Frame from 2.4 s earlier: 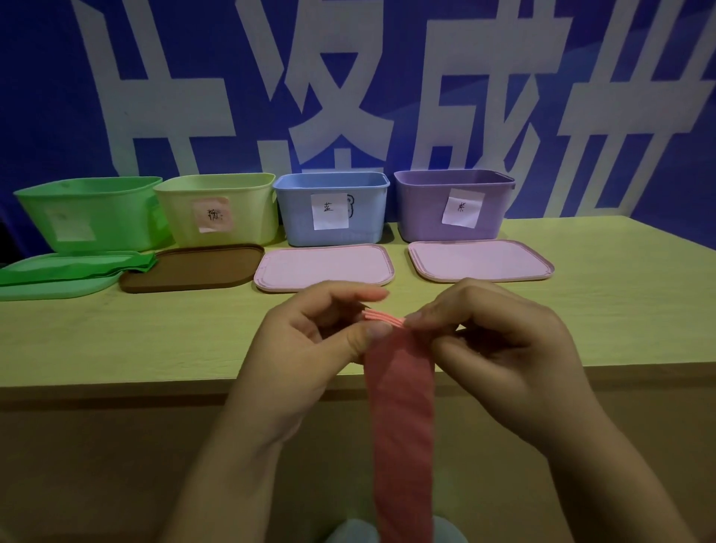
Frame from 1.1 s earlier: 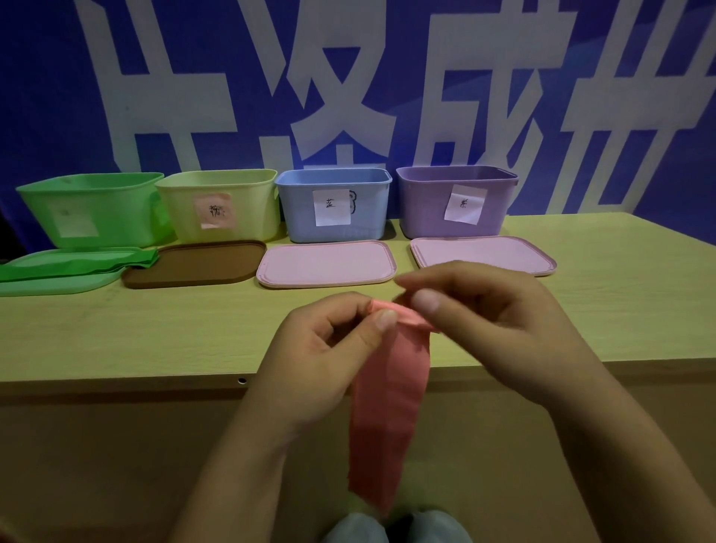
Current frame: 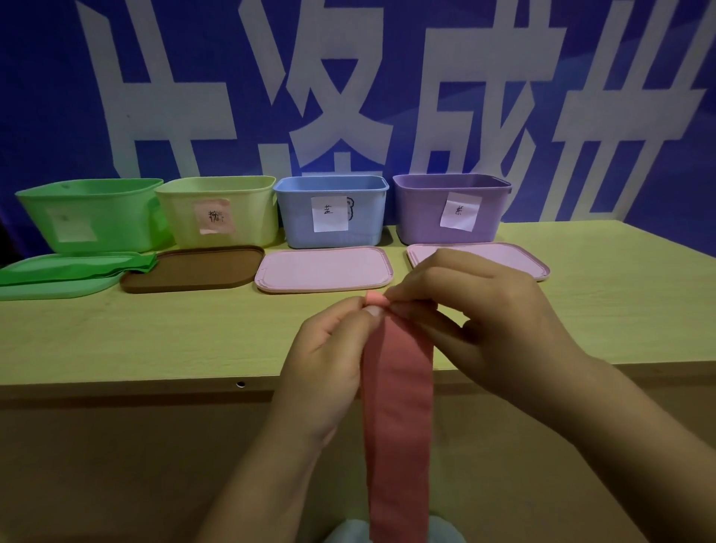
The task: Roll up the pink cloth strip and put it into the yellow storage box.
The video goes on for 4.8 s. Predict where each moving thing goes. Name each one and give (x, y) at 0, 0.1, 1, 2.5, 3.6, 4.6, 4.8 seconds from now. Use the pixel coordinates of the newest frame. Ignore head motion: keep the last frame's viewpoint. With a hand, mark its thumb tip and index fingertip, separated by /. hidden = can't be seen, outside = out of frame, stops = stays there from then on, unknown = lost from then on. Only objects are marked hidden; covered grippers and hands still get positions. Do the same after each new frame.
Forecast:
pink cloth strip: (398, 416) (395, 415) (382, 414) (404, 395) (393, 358) (396, 385) (384, 396)
left hand: (378, 309)/(410, 317) (377, 309)/(403, 318) (387, 302)/(414, 306) (415, 284)/(420, 295) (398, 299)/(409, 275) (403, 284)/(414, 293) (398, 276)/(410, 284)
right hand: (398, 300)/(387, 294) (399, 305)/(387, 300) (392, 309)/(381, 299) (419, 289)/(411, 282) (402, 276)/(391, 258) (414, 294)/(400, 281) (393, 280)/(386, 262)

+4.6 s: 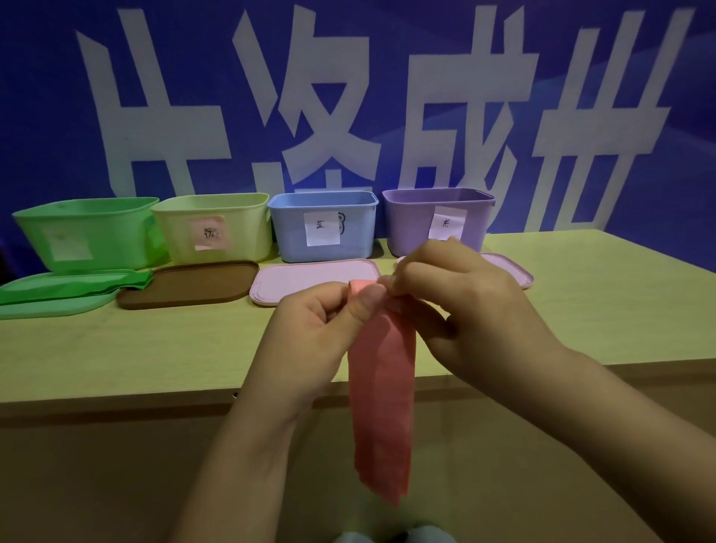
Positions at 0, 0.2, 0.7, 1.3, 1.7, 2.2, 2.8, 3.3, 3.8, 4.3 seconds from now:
pink cloth strip: (383, 386) (371, 395) (377, 353) (383, 360) (388, 378) (377, 389) (378, 318) (385, 330) (387, 343) (388, 366)
left hand: (386, 291)/(398, 301) (382, 285)/(394, 292) (378, 290)/(391, 268) (383, 293)/(404, 280) (382, 300)/(404, 285) (390, 301)/(404, 298) (360, 281)/(370, 259) (365, 280)/(382, 268) (371, 287)/(384, 281) (390, 295)/(408, 286)
right hand: (398, 301)/(385, 289) (378, 288)/(372, 273) (395, 263)/(380, 255) (394, 260)/(392, 250) (393, 282)/(386, 271) (390, 295)/(367, 272) (406, 248)/(384, 226) (411, 246)/(383, 226) (408, 252)/(388, 232) (409, 256)/(389, 238)

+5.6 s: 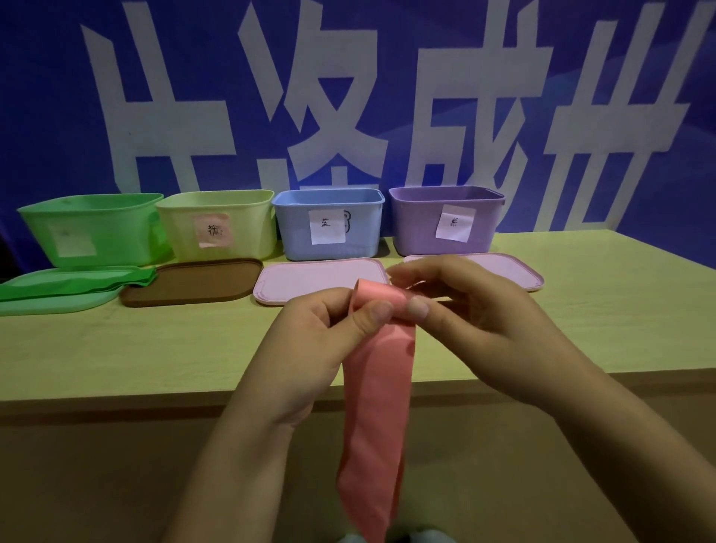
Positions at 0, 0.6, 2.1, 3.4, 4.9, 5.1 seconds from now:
pink cloth strip: (377, 401) (389, 365) (406, 325) (420, 379) (412, 352) (407, 318)
left hand: (392, 304)/(408, 300) (396, 315)/(412, 306) (395, 317)/(420, 312) (437, 317)/(433, 311) (392, 309)/(413, 292) (394, 306)/(415, 292)
right hand: (391, 301)/(381, 273) (412, 283)/(396, 252) (434, 267)/(415, 238) (423, 310)/(410, 279) (439, 274)/(411, 245) (435, 278)/(412, 246)

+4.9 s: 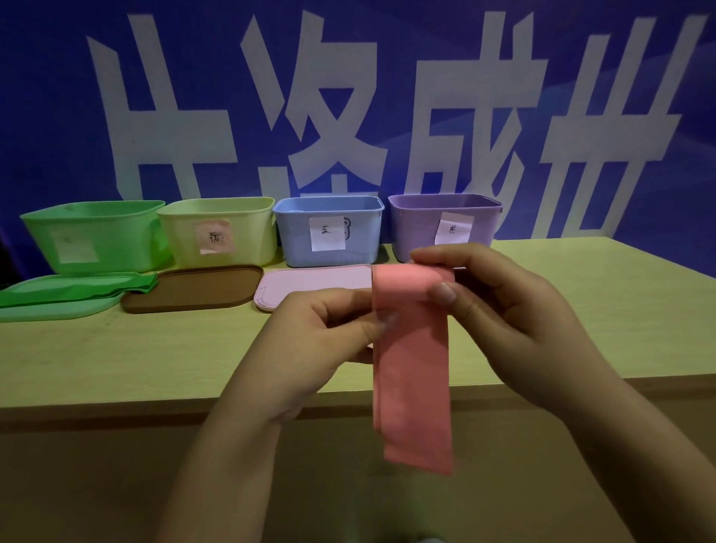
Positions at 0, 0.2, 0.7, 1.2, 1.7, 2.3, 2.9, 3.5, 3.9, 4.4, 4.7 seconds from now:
pink cloth strip: (413, 358) (407, 325) (415, 323) (404, 351) (393, 369) (402, 330) (405, 342) (398, 350) (405, 319) (406, 326) (410, 321)
left hand: (392, 315)/(413, 299) (394, 312)/(415, 299) (402, 313)/(419, 298) (394, 313)/(412, 299) (403, 316)/(404, 302) (401, 321)/(413, 311) (411, 320)/(415, 304) (403, 329)/(407, 305) (377, 318)/(399, 303) (382, 317)/(400, 299) (388, 321)/(413, 320)
right hand: (439, 282)/(411, 254) (435, 286)/(412, 254) (438, 286)/(419, 251) (434, 292)/(419, 265) (413, 308)/(391, 282) (418, 280)/(403, 256) (415, 296)/(405, 268) (413, 307)/(393, 278) (433, 289)/(417, 259) stops

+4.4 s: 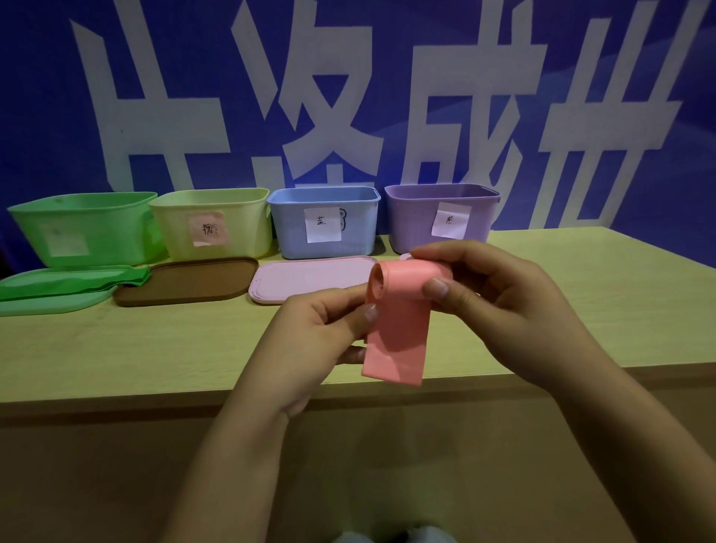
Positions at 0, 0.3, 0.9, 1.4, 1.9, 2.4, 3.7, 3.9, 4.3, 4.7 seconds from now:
pink cloth strip: (401, 317) (405, 312) (409, 323) (392, 337) (396, 319) (395, 309) (395, 317) (406, 329) (415, 338) (423, 342)
left hand: (376, 308)/(395, 290) (383, 312)/(408, 311) (400, 314)/(409, 312) (392, 315)/(400, 308) (393, 338)/(400, 309) (408, 340)/(410, 315) (408, 338)/(392, 295) (426, 358)/(414, 302) (408, 330)/(401, 309) (437, 347)/(421, 334)
right hand: (431, 283)/(410, 251) (429, 279)/(413, 251) (416, 279)/(416, 257) (400, 320)/(391, 287) (419, 301)/(400, 278) (409, 308)/(398, 272) (414, 338)/(405, 288) (425, 303)/(407, 323) (416, 329)/(420, 340) (447, 326)/(426, 317)

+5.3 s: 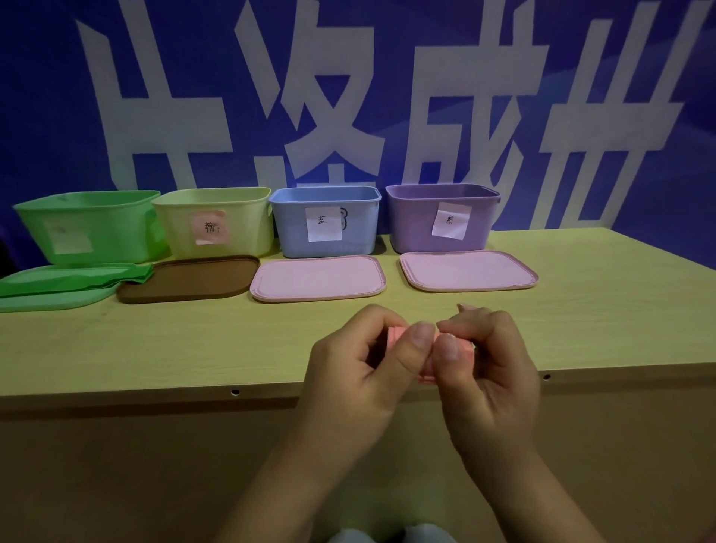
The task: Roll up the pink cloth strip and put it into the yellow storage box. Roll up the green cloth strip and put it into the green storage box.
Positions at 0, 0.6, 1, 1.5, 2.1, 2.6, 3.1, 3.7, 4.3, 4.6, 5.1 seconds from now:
pink cloth strip: (432, 350) (404, 363) (297, 285) (245, 179) (208, 159) (225, 219) (219, 215) (219, 215) (219, 215) (219, 215) hidden
green cloth strip: (73, 281) (73, 281) (73, 281) (73, 281) (73, 281) (73, 281) (73, 281) (46, 271) (44, 274) (62, 227) (127, 118)
left hand: (435, 332)/(427, 349) (397, 345)/(391, 343) (285, 270)/(296, 268) (249, 208)/(258, 188) (216, 183)/(216, 169) (223, 227)/(229, 224) (209, 201)/(216, 203) (89, 274)/(114, 271) (99, 276)/(118, 269) (64, 233)/(70, 218) (123, 105)/(125, 98)
right hand: (450, 326)/(439, 331) (417, 355)/(400, 331) (296, 298)/(307, 275) (242, 195)/(254, 192) (209, 174)/(214, 167) (230, 229)/(229, 225) (226, 231)/(229, 228) (139, 255)/(134, 252) (127, 270)/(132, 271) (88, 214)/(89, 212) (127, 47)/(116, 29)

